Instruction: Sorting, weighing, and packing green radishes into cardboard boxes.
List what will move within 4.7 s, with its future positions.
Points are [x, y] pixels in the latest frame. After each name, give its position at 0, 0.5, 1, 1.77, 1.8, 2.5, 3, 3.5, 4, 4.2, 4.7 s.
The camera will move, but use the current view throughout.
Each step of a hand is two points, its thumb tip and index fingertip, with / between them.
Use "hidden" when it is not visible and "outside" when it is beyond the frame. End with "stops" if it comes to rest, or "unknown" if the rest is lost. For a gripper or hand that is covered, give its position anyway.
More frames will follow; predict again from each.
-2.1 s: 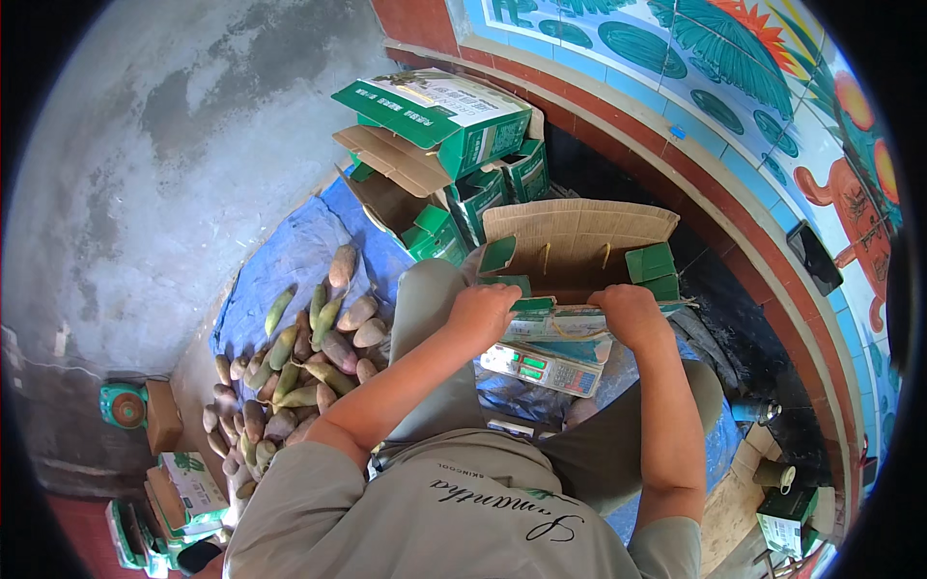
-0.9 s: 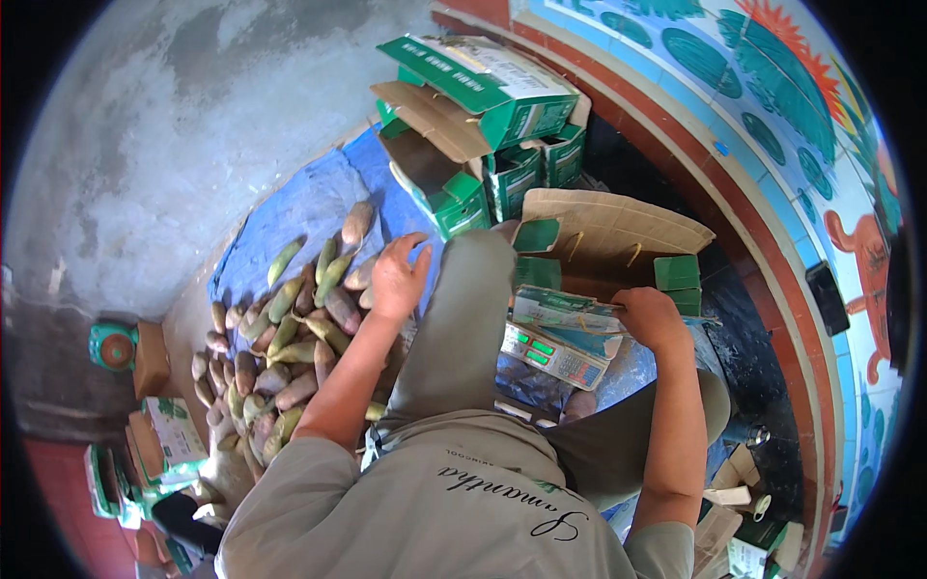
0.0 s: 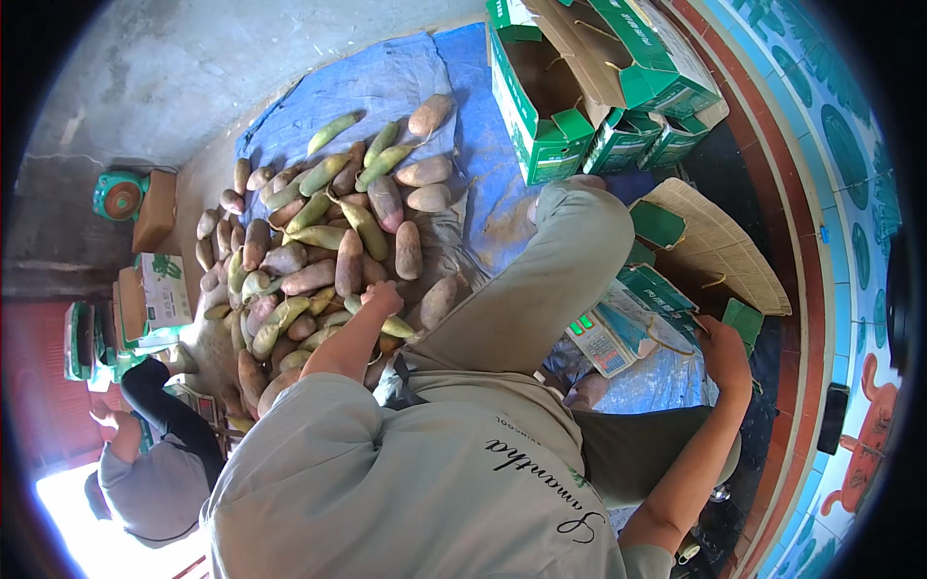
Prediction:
green radish with a thin root: [394, 326] [409, 336] [413, 339] [425, 245] [424, 237] [687, 174] [713, 268] hidden hidden hidden hidden
left hand: [404, 301]/[396, 286] [396, 342]/[404, 323] [398, 337]/[407, 328] [425, 261]/[419, 233] [426, 249]/[417, 220] [642, 164]/[647, 108] [692, 262]/[701, 242] [695, 254]/[691, 256] [519, 173]/[524, 168] [439, 238]/[443, 231] [427, 314]/[434, 297]
right hand: [701, 334]/[699, 324] [699, 332]/[702, 317] [692, 330]/[701, 314] [678, 320]/[688, 308] [676, 320]/[686, 308] [684, 313]/[679, 309] [679, 312]/[674, 308] [682, 311]/[676, 306] [684, 317]/[681, 312] [686, 312]/[684, 310] [694, 326]/[701, 322]

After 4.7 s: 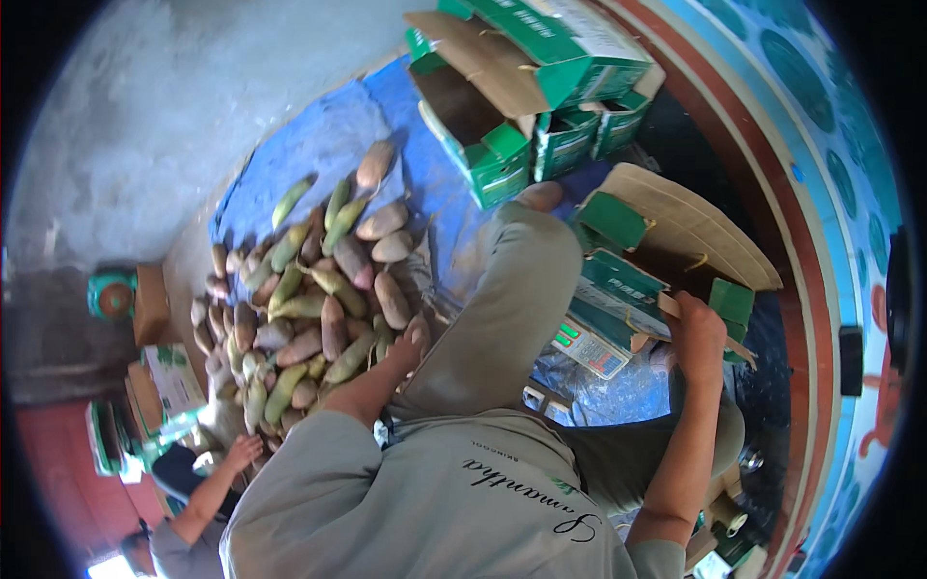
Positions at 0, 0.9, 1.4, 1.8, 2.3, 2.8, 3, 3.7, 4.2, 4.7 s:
large brownish radish: [417, 334] hidden hidden hidden hidden [397, 229] [469, 183] [644, 261] [636, 269] hidden
left hand: [417, 359]/[421, 341] [428, 344]/[429, 330] [423, 357]/[423, 345] [421, 368]/[418, 355] [392, 357]/[389, 342] [381, 253]/[361, 254] [429, 215]/[412, 206] [628, 275]/[628, 231] [623, 241]/[625, 226] [425, 253]/[420, 245]
right hand: [673, 316]/[679, 310] [674, 313]/[684, 303] [674, 316]/[684, 307] [668, 316]/[679, 312] [659, 311]/[663, 308] [656, 314]/[655, 309] [655, 311]/[653, 304] [652, 307]/[647, 303] [664, 305]/[659, 299] [668, 305]/[676, 302]

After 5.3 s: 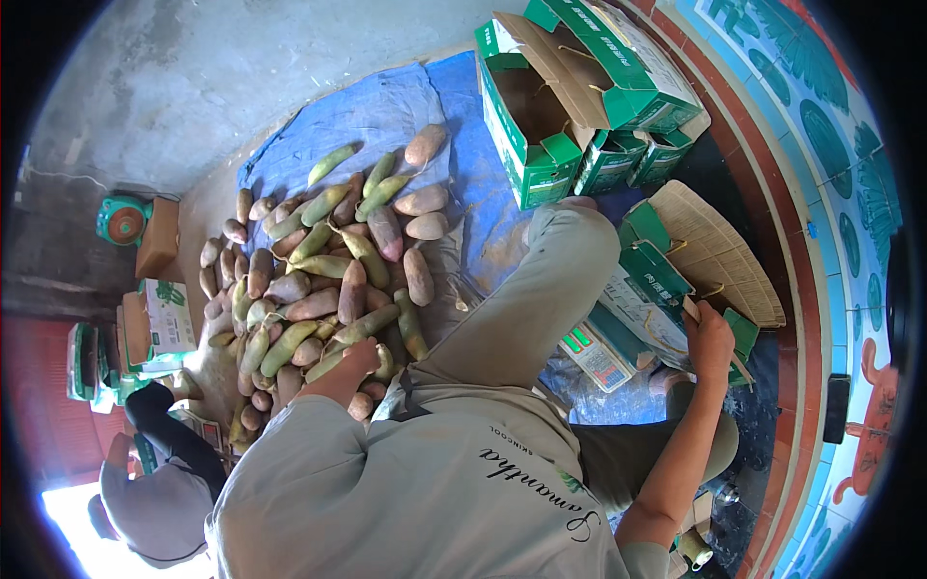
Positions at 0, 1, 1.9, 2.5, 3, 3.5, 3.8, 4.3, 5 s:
pale green radish: [382, 360] [394, 340] [685, 204] [718, 300] hidden hidden hidden hidden hidden
left hand: [382, 361]/[376, 346] [397, 312]/[397, 318] [640, 151]/[634, 174] [724, 283]/[713, 295] [652, 199]/[654, 206] [418, 294]/[415, 285] [389, 360]/[390, 351] [391, 378]/[385, 370] [374, 372]/[376, 355]
right hand: [691, 318]/[702, 319] [686, 320]/[695, 318] [681, 318]/[681, 319] [679, 320]/[677, 321] [681, 319]/[678, 317] [684, 318]/[686, 315] stops

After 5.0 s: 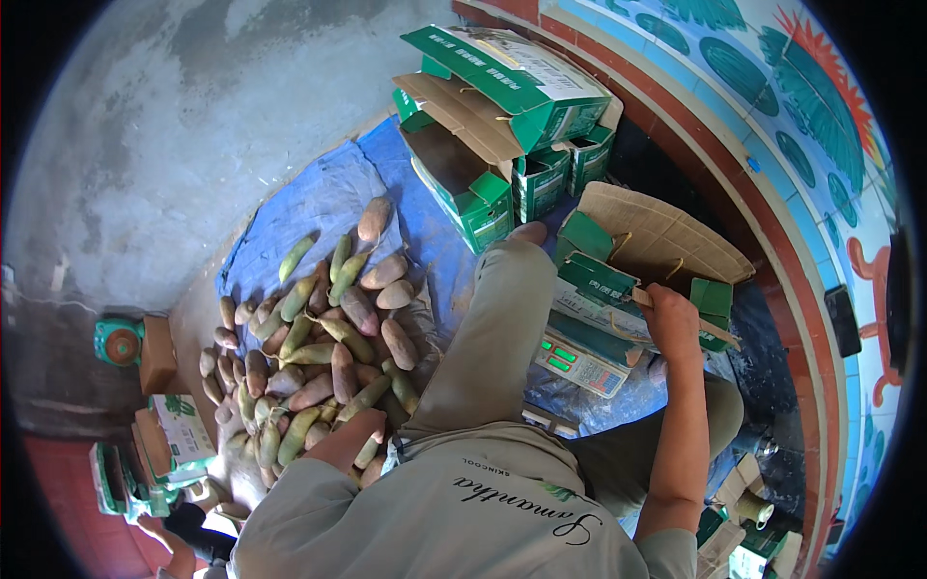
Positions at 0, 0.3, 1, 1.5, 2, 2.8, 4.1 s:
long green radish: hidden [382, 400] [452, 202] [626, 251] [621, 259] stops
left hand: [383, 442]/[380, 426] [388, 397]/[385, 373] [438, 228]/[421, 205] [630, 240]/[621, 220] [478, 227]/[477, 212] [392, 433]/[393, 410] [400, 427]/[389, 429]

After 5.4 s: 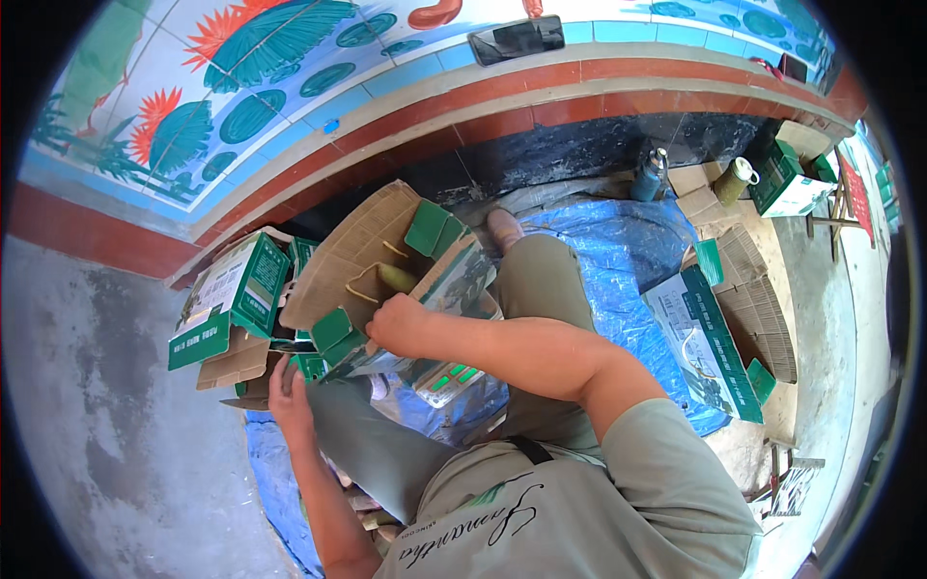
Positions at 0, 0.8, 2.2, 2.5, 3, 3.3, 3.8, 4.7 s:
left hand: [302, 376]/[291, 357] [326, 502]/[315, 497] [485, 495]/[476, 493] [498, 477]/[486, 468] [502, 457]/[495, 444] [506, 461]/[500, 447] [506, 460]/[501, 445] [510, 471]/[507, 457]
right hand: [393, 339]/[392, 338] [376, 352]/[374, 341] [451, 162]/[455, 155] [510, 141]/[518, 146] [544, 141]/[552, 147] [550, 142]/[557, 147] [542, 142]/[553, 144] [378, 558]/[359, 567]

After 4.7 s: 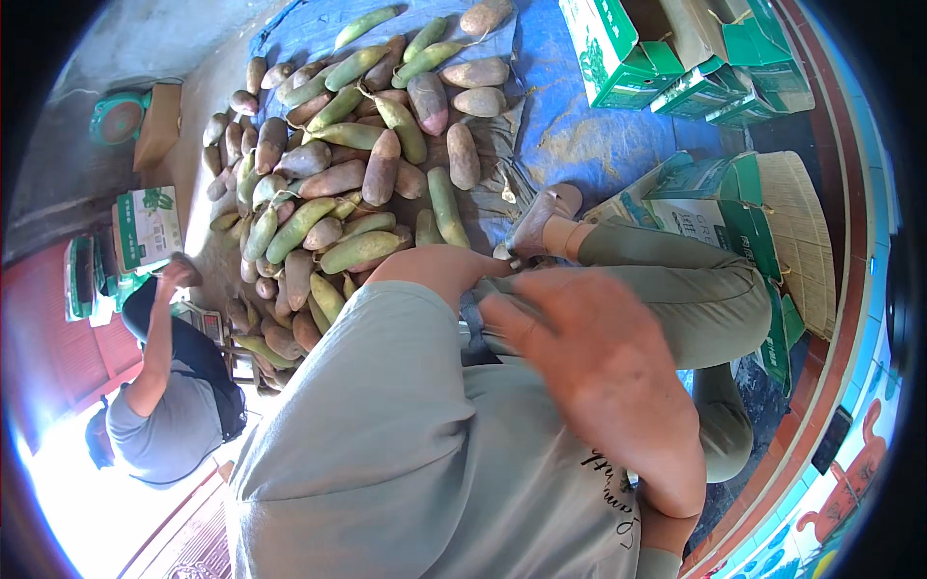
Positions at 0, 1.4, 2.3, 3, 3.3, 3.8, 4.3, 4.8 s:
open green cardboard box with yellow string handles: [736, 229] [755, 255] [752, 251] [740, 249] [748, 251] [753, 259] stops
short brownish-green radish: hidden [475, 181] [792, 259] hidden hidden hidden hidden hidden
left hand: [494, 287]/[507, 278] [477, 194]/[454, 155] [796, 268]/[800, 210] [484, 180]/[483, 165] [468, 252]/[471, 248] [513, 263]/[527, 256] [515, 277]/[517, 274] [478, 286]/[489, 269]
right hand: [547, 357]/[509, 313] [771, 340]/[789, 326] [758, 329]/[763, 331] [756, 331]/[761, 330] [761, 330]/[767, 330] [767, 332]/[773, 325] stops

